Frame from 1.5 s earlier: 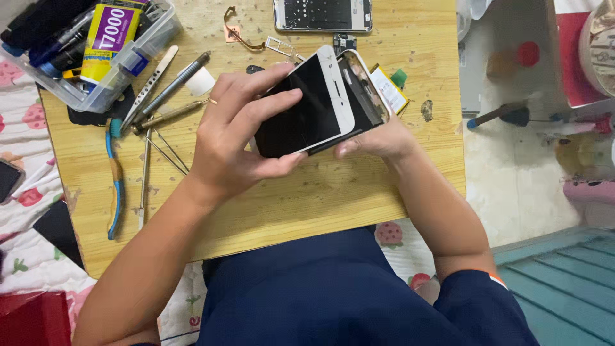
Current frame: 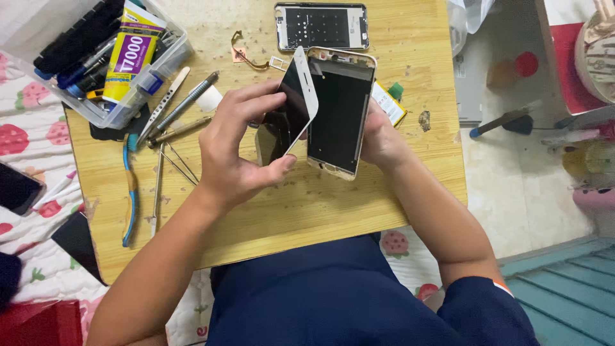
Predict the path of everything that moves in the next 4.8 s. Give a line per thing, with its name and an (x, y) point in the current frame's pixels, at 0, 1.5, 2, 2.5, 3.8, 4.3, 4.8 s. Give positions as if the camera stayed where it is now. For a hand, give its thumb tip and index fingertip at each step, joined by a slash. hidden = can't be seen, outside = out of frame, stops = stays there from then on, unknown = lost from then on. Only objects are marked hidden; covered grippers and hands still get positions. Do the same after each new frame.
white-bezel phone screen panel: (286, 111) (309, 123) (305, 123) (306, 124) (307, 124) (303, 122) (301, 123)
phone mid-frame chassis: (338, 112) (358, 106) (360, 104) (360, 106) (357, 113) (354, 113) (357, 124)
left hand: (298, 156)/(281, 104) (316, 153)/(309, 116) (314, 152)/(304, 115) (316, 158)/(304, 118) (313, 149)/(305, 119) (309, 150)/(299, 118) (311, 156)/(300, 117)
right hand: (377, 128)/(309, 97) (331, 161)/(321, 80) (341, 159)/(320, 75) (342, 161)/(320, 77) (331, 170)/(323, 83) (333, 169)/(329, 80) (349, 166)/(327, 83)

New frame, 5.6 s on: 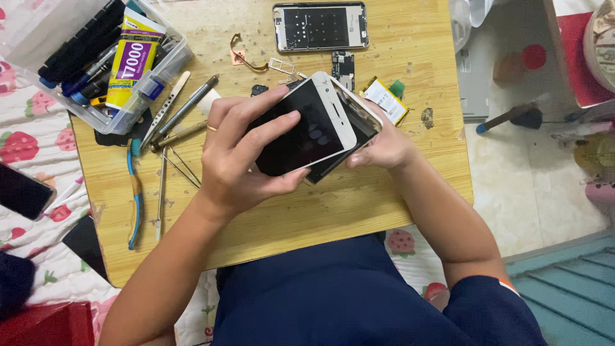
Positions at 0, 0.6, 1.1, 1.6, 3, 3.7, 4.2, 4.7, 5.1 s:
white-bezel phone screen panel: (297, 127) (296, 122) (290, 117) (288, 122) (274, 120) (287, 146) (293, 154) stops
phone mid-frame chassis: (354, 133) (350, 133) (344, 132) (346, 135) (371, 111) (350, 121) (344, 135) stops
left hand: (310, 164)/(294, 119) (310, 153)/(292, 115) (305, 149)/(287, 108) (304, 149)/(286, 116) (267, 153)/(305, 100) (302, 168)/(300, 124) (313, 181)/(305, 136) (313, 177)/(310, 130) (315, 178)/(309, 129)
right hand: (353, 167)/(323, 99) (346, 168)/(327, 86) (353, 165)/(331, 82) (346, 170)/(330, 82) (367, 121)/(336, 65) (357, 164)/(334, 71) (351, 184)/(319, 100) (348, 183)/(314, 102) (345, 186)/(314, 100)

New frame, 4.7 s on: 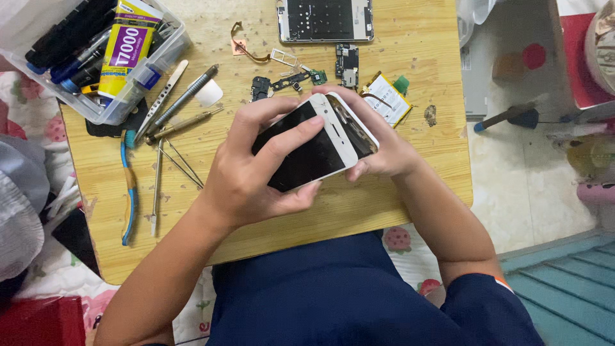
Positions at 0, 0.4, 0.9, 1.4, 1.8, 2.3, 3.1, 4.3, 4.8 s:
white-bezel phone screen panel: (300, 147) (299, 145) (297, 144) (296, 141) (295, 142) (294, 144) (294, 141) (268, 121) (284, 108)
phone mid-frame chassis: (356, 131) (355, 131) (355, 132) (352, 133) (349, 136) (350, 140) (348, 139) (331, 116) (344, 117)
left hand: (318, 174)/(318, 125) (320, 175)/(318, 124) (317, 173)/(314, 124) (315, 167)/(318, 126) (309, 166)/(327, 128) (311, 173)/(324, 129) (311, 172)/(324, 127) (294, 137)/(267, 73) (287, 137)/(291, 81)
right hand: (355, 182)/(320, 96) (352, 184)/(320, 94) (355, 183)/(321, 93) (356, 185)/(326, 91) (356, 186)/(319, 91) (373, 185)/(318, 92) (367, 186)/(318, 91) (353, 89)/(328, 72) (340, 81)/(332, 45)

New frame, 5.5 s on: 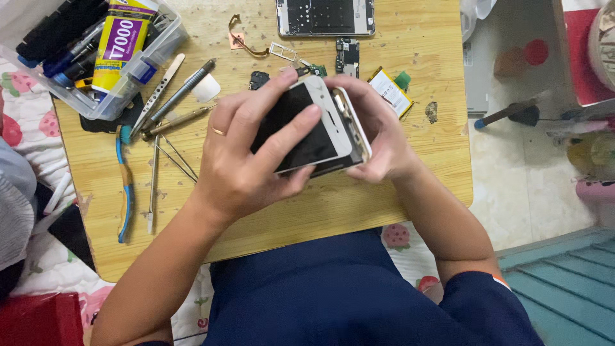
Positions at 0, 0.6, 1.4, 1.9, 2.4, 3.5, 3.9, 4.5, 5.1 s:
white-bezel phone screen panel: (293, 128) (294, 141) (290, 140) (289, 139) (289, 140) (289, 141) (291, 141) (290, 142) (283, 141)
phone mid-frame chassis: (346, 139) (313, 121) (349, 142) (349, 143) (349, 141) (349, 142) (348, 142) (347, 142) (338, 140)
left hand: (314, 154)/(314, 114) (314, 168)/(330, 134) (300, 168)/(326, 136) (305, 165)/(325, 132) (306, 170)/(325, 134) (305, 165)/(324, 136) (305, 163)/(321, 134) (302, 166)/(323, 134) (285, 166)/(318, 132)
right hand: (345, 172)/(331, 84) (329, 166)/(343, 102) (333, 174)/(336, 103) (337, 181)/(333, 105) (332, 176)/(332, 101) (333, 179)/(333, 103) (335, 181)/(331, 103) (335, 184)/(330, 103) (328, 169)/(323, 102)

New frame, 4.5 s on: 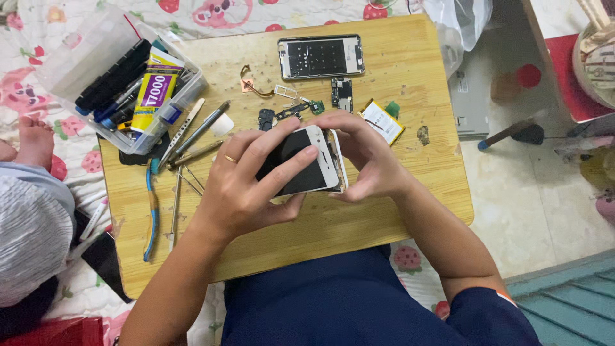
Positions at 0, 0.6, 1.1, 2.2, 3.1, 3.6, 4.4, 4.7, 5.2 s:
white-bezel phone screen panel: (288, 163) (282, 162) (281, 162) (286, 165) (284, 166) (281, 162) (267, 155) (288, 204) (307, 178)
phone mid-frame chassis: (337, 161) (330, 160) (331, 160) (333, 164) (332, 164) (334, 160) (308, 152) (310, 148) (306, 153)
left hand: (300, 184)/(314, 155) (285, 184)/(310, 153) (289, 184)/(308, 153) (299, 187)/(313, 159) (292, 185)/(311, 158) (296, 188)/(314, 156) (274, 139)/(269, 105) (284, 145)/(291, 155) (279, 138)/(293, 152)
right hand: (329, 199)/(321, 130) (324, 187)/(315, 130) (324, 187)/(315, 126) (326, 194)/(316, 134) (324, 195)/(317, 133) (330, 204)/(337, 122) (318, 142)/(326, 116) (334, 133)/(341, 119) (331, 121)/(279, 112)

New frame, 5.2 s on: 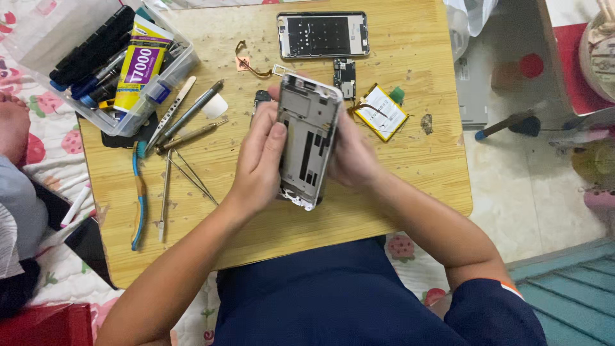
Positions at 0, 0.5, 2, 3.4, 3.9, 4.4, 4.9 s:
white-bezel phone screen panel: (307, 167) (324, 144) (353, 138) (358, 137) (359, 134) (359, 131) (353, 114)
phone mid-frame chassis: (307, 140) (286, 129) (320, 144) (322, 144) stops
left hand: (279, 124)/(293, 139) (259, 115)/(278, 118) (333, 185)/(292, 107) (333, 186)/(292, 111) (336, 188)/(294, 110) stops
right hand: (335, 106)/(278, 95) (323, 122)/(307, 118) (367, 124)/(316, 79) (379, 124)/(323, 82) (375, 125)/(320, 85) (374, 125)/(321, 83) (372, 121)/(321, 78)

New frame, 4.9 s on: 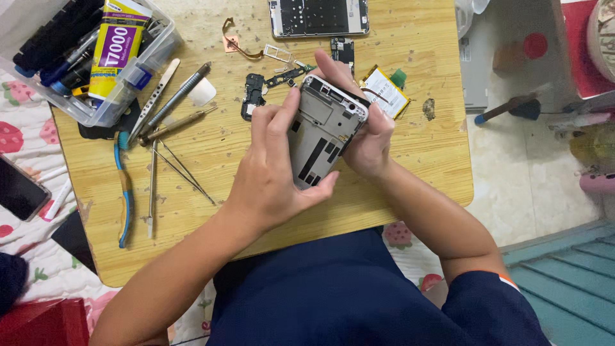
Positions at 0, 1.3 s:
right hand: (375, 108)/(318, 59) (329, 148)/(318, 71)

